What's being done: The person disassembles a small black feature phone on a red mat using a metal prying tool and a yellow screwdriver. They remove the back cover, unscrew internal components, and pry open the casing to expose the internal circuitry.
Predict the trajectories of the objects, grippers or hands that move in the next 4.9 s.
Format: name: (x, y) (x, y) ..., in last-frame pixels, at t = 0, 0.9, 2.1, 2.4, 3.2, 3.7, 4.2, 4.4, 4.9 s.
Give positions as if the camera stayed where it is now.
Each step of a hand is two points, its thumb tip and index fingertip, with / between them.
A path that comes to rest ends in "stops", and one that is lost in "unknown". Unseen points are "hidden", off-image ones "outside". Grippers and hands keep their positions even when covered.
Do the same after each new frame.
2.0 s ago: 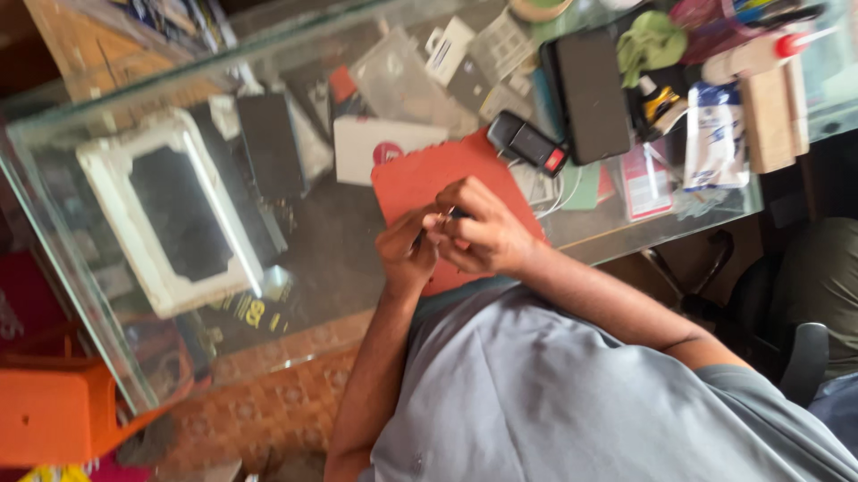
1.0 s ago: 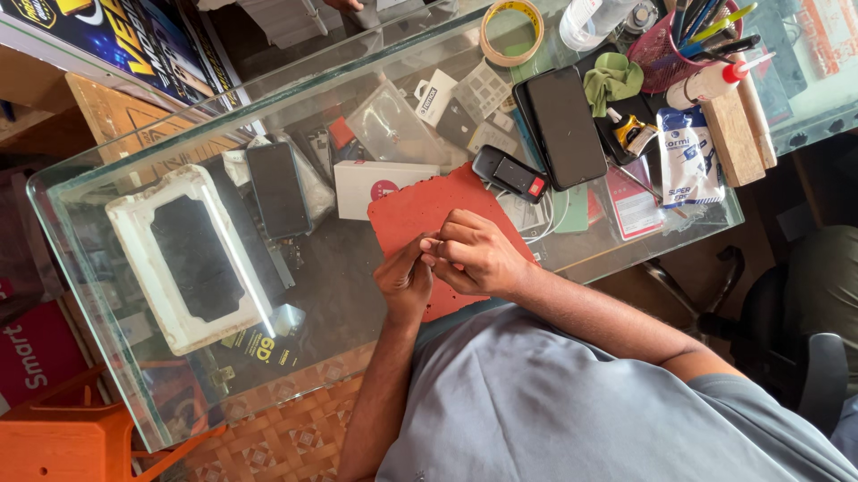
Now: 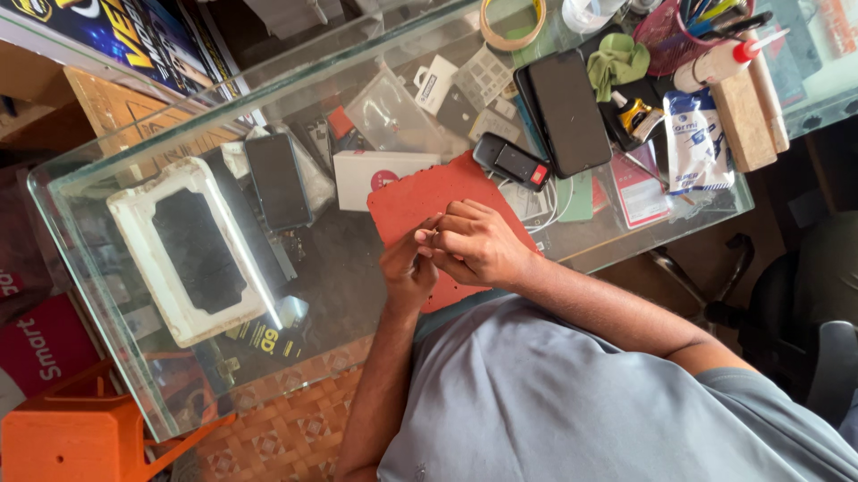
small black feature phone: (417, 261) (431, 266) (425, 250) (420, 262) (419, 261) (419, 258) (425, 252) stops
left hand: (429, 233)/(433, 221) (430, 238)/(428, 230) (441, 249)/(419, 226) (446, 255)/(415, 229) (445, 257)/(414, 233) (446, 254)/(411, 227) (448, 256)/(416, 235) stops
right hand: (424, 252)/(422, 239) (448, 263)/(416, 244) (437, 245)/(411, 237) (440, 247)/(414, 239) (431, 245)/(407, 238) (433, 246)/(409, 234) (430, 238)/(415, 221) (435, 240)/(418, 222) (433, 229)/(424, 208)

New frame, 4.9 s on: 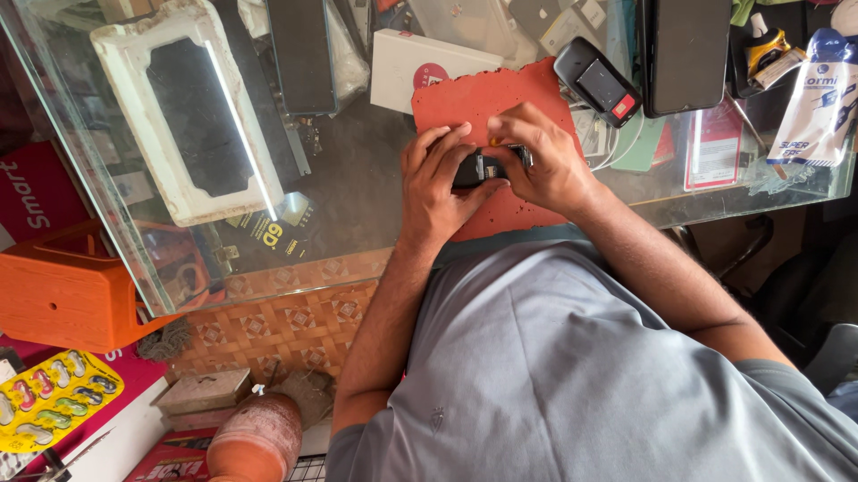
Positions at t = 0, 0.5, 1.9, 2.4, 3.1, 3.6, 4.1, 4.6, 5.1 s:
small black feature phone: (480, 167) (495, 166) (494, 173) stops
yellow screwdriver: (497, 139) (572, 106) hidden hidden hidden (556, 119) (558, 187) (527, 200) (527, 200)
left hand: (505, 183)/(473, 150) (489, 155)/(483, 151) (523, 187)/(493, 149) (523, 187)/(494, 149) (523, 188)/(493, 150) (523, 188)/(493, 151) (521, 189)/(493, 152) (510, 190)/(495, 146) (501, 194)/(481, 154)
right hand: (494, 146)/(497, 117) (556, 122)/(600, 69) (531, 151)/(535, 139) (525, 152)/(540, 135) (542, 150)/(542, 125) (536, 141)/(550, 110) (547, 164)/(526, 145) (539, 171)/(535, 140) (532, 156)/(534, 151)

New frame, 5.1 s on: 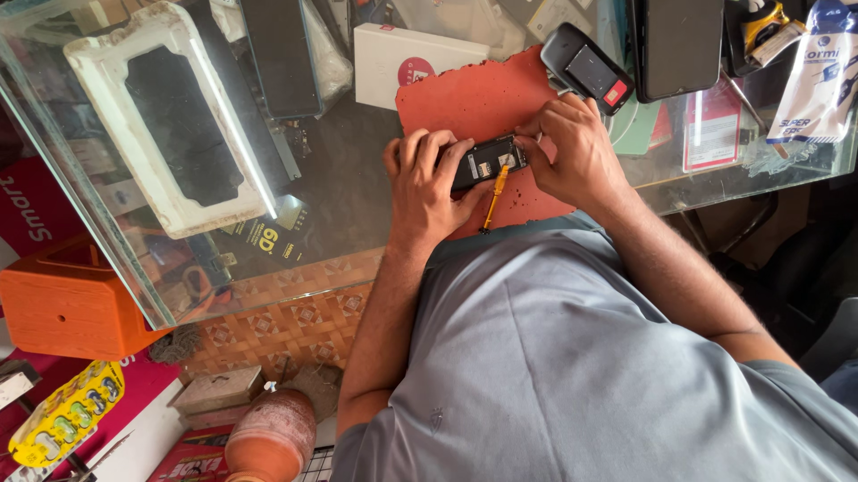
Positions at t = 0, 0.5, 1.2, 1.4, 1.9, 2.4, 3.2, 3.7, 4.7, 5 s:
small black feature phone: (483, 162) (484, 163) (483, 162) (483, 161) (476, 145) (454, 115) (458, 129) (471, 132) (483, 165) (487, 160)
yellow screwdriver: (496, 194) (496, 194) (496, 194) (496, 194) (496, 194) (496, 194) (496, 194) (528, 210) (528, 155) (528, 132)
left hand: (493, 184)/(469, 143) (499, 181)/(468, 144) (498, 182)/(466, 148) (493, 180)/(464, 152) (459, 179)/(470, 137) (430, 135)/(426, 114) (479, 172)/(443, 137) (462, 158)/(488, 118) (508, 178)/(489, 139) (509, 177)/(491, 138)
right hand: (524, 142)/(526, 137) (527, 132)/(534, 127) (541, 150)/(554, 123) (515, 171)/(533, 138) (516, 173)/(523, 162) (489, 201)/(489, 192) (578, 125)/(556, 115) (547, 204)/(525, 190) (523, 145)/(528, 130) (517, 131)/(528, 112)

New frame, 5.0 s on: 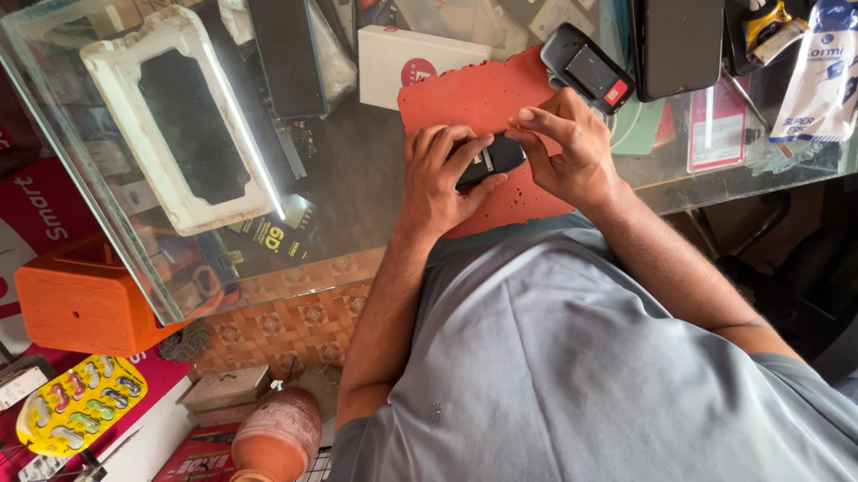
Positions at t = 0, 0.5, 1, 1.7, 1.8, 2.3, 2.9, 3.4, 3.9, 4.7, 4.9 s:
yellow screwdriver: (515, 125) (534, 134) (538, 122) (517, 127) (517, 129) (519, 137) (519, 128) (555, 102) (623, 34) (494, 118) (483, 127)
left hand: (507, 176)/(489, 137) (504, 176)/(489, 136) (503, 177)/(487, 138) (505, 176)/(487, 139) (504, 177)/(487, 139) (504, 178)/(488, 140) (503, 178)/(487, 140) (507, 177)/(487, 133) (511, 182)/(481, 144) (501, 180)/(465, 133) (502, 180)/(467, 134)
right hand: (514, 130)/(523, 111) (513, 131)/(523, 114) (519, 132)/(523, 114) (517, 130)/(526, 105) (519, 137)/(523, 114) (518, 136)/(525, 112) (528, 136)/(536, 102) (554, 114)/(592, 63) (603, 46)/(621, 29) (511, 135)/(545, 97) (503, 142)/(526, 120)

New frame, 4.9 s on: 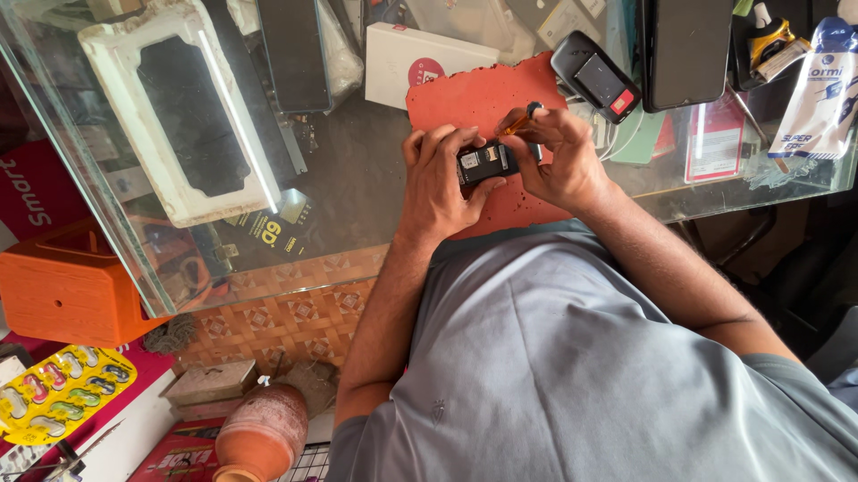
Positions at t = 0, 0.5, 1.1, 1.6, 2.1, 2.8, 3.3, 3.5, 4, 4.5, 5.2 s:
small black feature phone: (493, 161) (483, 159) (485, 157) (485, 157) (489, 155) (497, 152) (506, 144) (505, 146) (506, 142) stops
yellow screwdriver: (516, 123) (491, 143) (489, 140) (487, 137) (491, 135) (621, 55) (645, 29) (541, 98) (465, 141) hidden hidden
left hand: (507, 180)/(475, 132) (503, 178)/(467, 137) (496, 172)/(461, 136) (506, 173)/(471, 135) (506, 172)/(478, 136) (506, 173)/(478, 127) (494, 171)/(460, 118) (488, 170)/(444, 117) (481, 169)/(430, 119) (463, 157)/(423, 110) (476, 166)/(420, 110)
right hand: (510, 141)/(536, 120) (502, 146)/(500, 141) (493, 156)/(496, 142) (498, 140)/(501, 127) (503, 145)/(510, 131) (595, 73)/(641, 34) (617, 40)/(639, 20) (531, 106)/(573, 63) (474, 150)/(476, 137) (469, 165)/(448, 163) (460, 144)/(463, 126)

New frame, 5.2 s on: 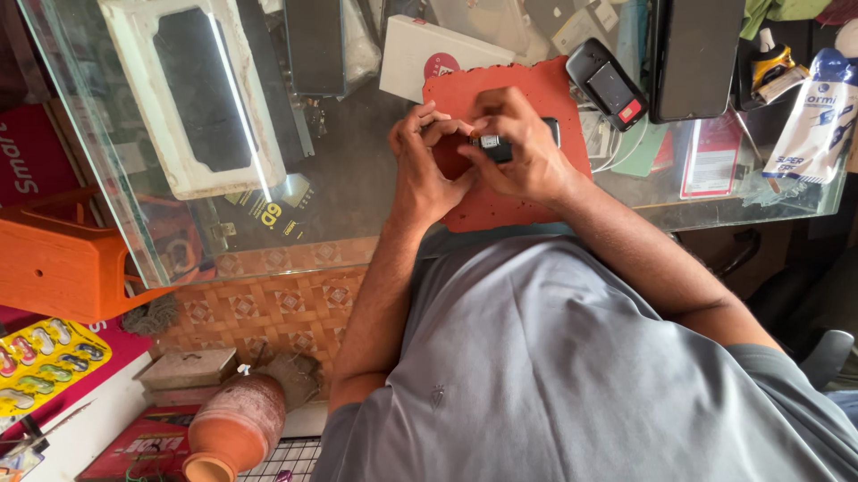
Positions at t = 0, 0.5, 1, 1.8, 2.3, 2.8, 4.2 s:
small black feature phone: (512, 141) (512, 141) (515, 139) (518, 140) (517, 127) (483, 138) (507, 165)
yellow screwdriver: hidden (467, 129) (539, 90) (652, 29) (646, 32) (576, 106) (576, 106)
left hand: (484, 165)/(437, 104) (487, 169)/(436, 105) (483, 166)/(436, 105) (513, 173)/(503, 123) (504, 159)/(487, 106) (500, 164)/(450, 82) (540, 206)/(496, 120)
right hand: (473, 141)/(480, 120) (476, 136)/(478, 116) (477, 145)/(478, 123) (616, 44)/(647, 20) (616, 63)/(625, 56) (538, 176)/(534, 141) (535, 188)/(510, 124)

